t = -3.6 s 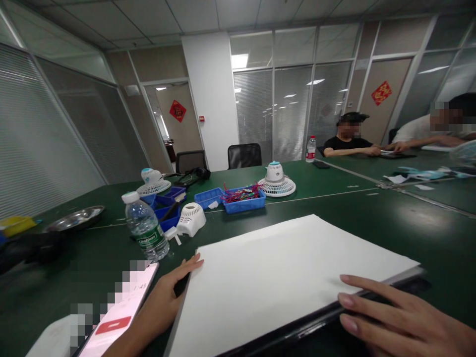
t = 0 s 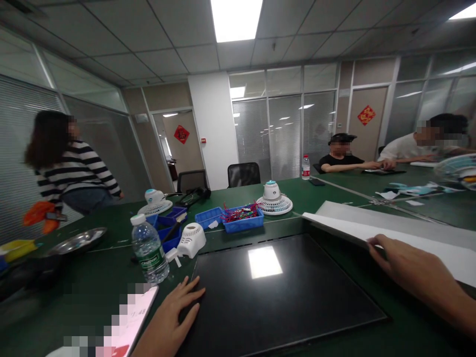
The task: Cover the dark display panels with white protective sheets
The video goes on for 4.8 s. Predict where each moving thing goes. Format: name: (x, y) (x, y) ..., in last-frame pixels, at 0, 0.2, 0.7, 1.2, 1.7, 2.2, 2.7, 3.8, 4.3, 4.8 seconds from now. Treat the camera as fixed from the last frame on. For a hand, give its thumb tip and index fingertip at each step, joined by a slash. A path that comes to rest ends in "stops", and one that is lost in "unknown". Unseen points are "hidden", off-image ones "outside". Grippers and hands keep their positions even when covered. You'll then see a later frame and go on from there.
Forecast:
opaque white sheet: (402, 243) (349, 260) (265, 288) stops
translucent white sheet: (402, 224) (402, 224) (402, 224) (406, 242) (407, 246) (310, 284) (279, 288) (266, 294) stops
translucent white sheet: hidden hidden hidden hidden hidden (395, 234) (395, 234) (395, 234) (397, 241) (345, 256)
left hand: (199, 305)/(206, 290) (197, 301)/(205, 285) (204, 312)/(208, 292) (198, 300)/(203, 290) (197, 303)/(203, 289) (197, 301)/(201, 283) (199, 309)/(202, 281) (174, 292)/(163, 279) (182, 291)/(177, 274) (197, 308)/(201, 293)
right hand: (373, 252)/(371, 248) (341, 286)/(334, 279) (338, 285)/(322, 259) (382, 252)/(381, 250) (372, 254)/(373, 253) (326, 323)/(304, 298) (334, 280)/(328, 272) (382, 252)/(387, 242) (376, 253)/(374, 250) (344, 274)/(335, 265)

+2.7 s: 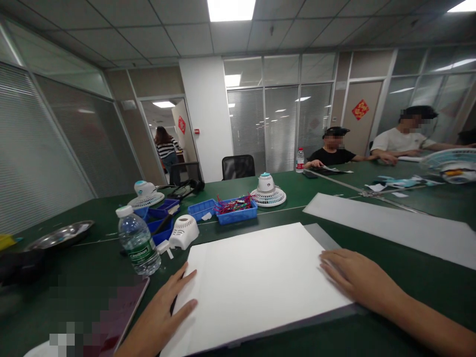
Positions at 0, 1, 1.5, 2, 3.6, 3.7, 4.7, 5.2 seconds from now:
translucent white sheet: (271, 278) (259, 283) (259, 283) (259, 283) hidden hidden hidden hidden
translucent white sheet: (394, 224) (394, 224) (387, 230) (340, 245) (259, 275) (257, 276) (257, 276) hidden
translucent white sheet: hidden hidden hidden (382, 222) (382, 222) (382, 222) (424, 245) (332, 283)
left hand: (190, 300)/(193, 273) (164, 285)/(152, 272) (172, 283)/(167, 266) (187, 299)/(193, 285) (188, 299)/(194, 279) (183, 297)/(192, 278) (184, 295)/(192, 280) unknown
right hand: (324, 268)/(319, 260) (370, 240)/(375, 232) (364, 242)/(362, 239) (335, 263)/(326, 254) (327, 269)/(314, 250) (351, 243)/(352, 228) (369, 242)/(366, 244) (329, 308)/(314, 295)

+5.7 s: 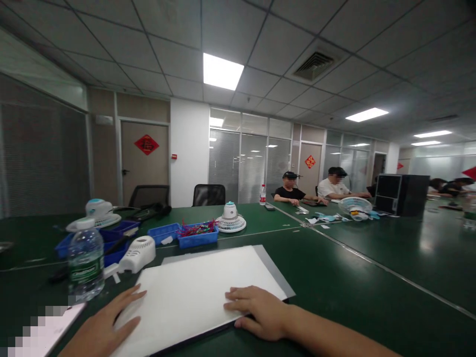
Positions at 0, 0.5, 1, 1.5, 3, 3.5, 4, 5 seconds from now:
dark display panel: (205, 296) (205, 296) (205, 296) (211, 300) hidden (284, 261) (239, 277) (193, 301)
opaque white sheet: (202, 292) (202, 292) (202, 292) (207, 285) hidden hidden (253, 251) (315, 264)
translucent white sheet: (216, 283) (210, 291) (196, 296) (191, 293) hidden hidden hidden hidden
left hand: (135, 314)/(143, 293) (134, 320)/(143, 302) (130, 323)/(143, 300) (109, 328)/(135, 300) (118, 328)/(125, 310) (130, 319)/(134, 303) (129, 294)/(132, 291) (139, 320)/(145, 301)
right hand: (240, 332)/(224, 308) (241, 344)/(220, 321) (232, 333)/(222, 296) (239, 328)/(226, 324) unknown

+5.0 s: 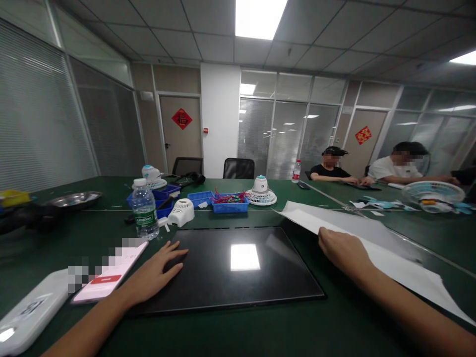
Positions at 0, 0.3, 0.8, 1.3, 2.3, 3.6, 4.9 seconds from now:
opaque white sheet: (376, 253) (341, 266) (344, 267) (343, 265) (317, 252) (239, 263) (239, 263)
translucent white sheet: (364, 248) (270, 263) (231, 276) (235, 268) (233, 267) hidden hidden
translucent white sheet: hidden hidden (343, 227) (343, 227) (343, 227) (348, 231) (238, 270)
left hand: (183, 264)/(186, 250) (187, 260)/(191, 247) (189, 264)/(189, 246) (185, 255)/(184, 251) (182, 253)/(178, 243) (181, 259)/(181, 246) (181, 264)/(180, 246)
right hand: (321, 240)/(325, 243) (295, 276)/(293, 280) (293, 286)/(290, 243) (337, 291)/(322, 247) (297, 264)/(297, 268) (338, 240)/(341, 242) (341, 240)/(341, 239)

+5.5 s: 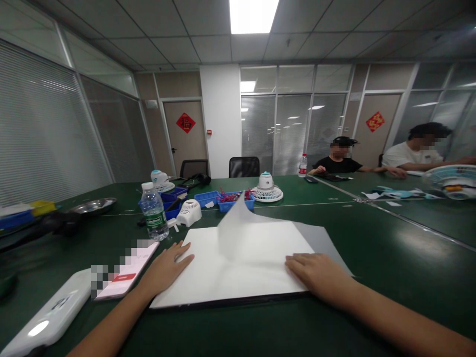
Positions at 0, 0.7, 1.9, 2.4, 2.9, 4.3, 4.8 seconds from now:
dark display panel: (238, 264) (238, 264) (235, 258) (257, 262) (307, 253) (248, 283) (233, 260)
opaque white sheet: (237, 260) (237, 260) (233, 239) (238, 243) hidden (330, 260) (330, 260)
translucent white sheet: (275, 248) (243, 256) (235, 240) (253, 249) hidden hidden hidden
left hand: (192, 253)/(190, 243) (176, 240)/(183, 237) unknown
right hand: (299, 270)/(286, 265) (288, 310)/(268, 276) (317, 285)/(288, 271) unknown

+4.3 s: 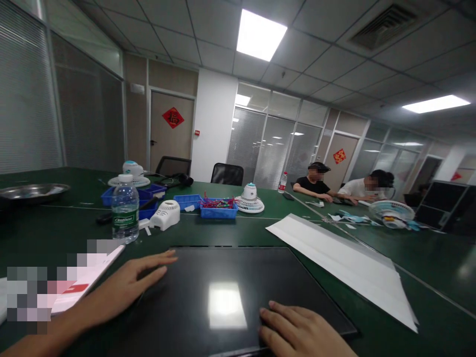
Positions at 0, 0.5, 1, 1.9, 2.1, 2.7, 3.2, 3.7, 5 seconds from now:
dark display panel: (242, 296) (225, 270) stops
opaque white sheet: (342, 260) (342, 260) (342, 260) (342, 260) (342, 260) (342, 260) (342, 260) (360, 268) (248, 273)
translucent white sheet: (346, 256) (346, 256) (355, 267) (224, 267) (224, 266) (224, 266) hidden hidden hidden
translucent white sheet: hidden hidden hidden hidden hidden (314, 259) (230, 264) (232, 266) hidden
left hand: (164, 268)/(175, 257) (164, 287)/(173, 263) (167, 281)/(172, 262) (165, 281)/(170, 266) (164, 274)/(168, 266) (168, 272)/(168, 270) (171, 274)/(171, 260) (163, 279)/(168, 265) (173, 280)/(171, 258)
right hand: (268, 353)/(262, 331) (308, 254)/(313, 245) (317, 252)/(318, 254) (291, 255)/(288, 242) (319, 255)/(322, 252) (290, 255)/(287, 252) (268, 273)/(261, 254) (319, 254)/(320, 254) (303, 254)/(305, 238)

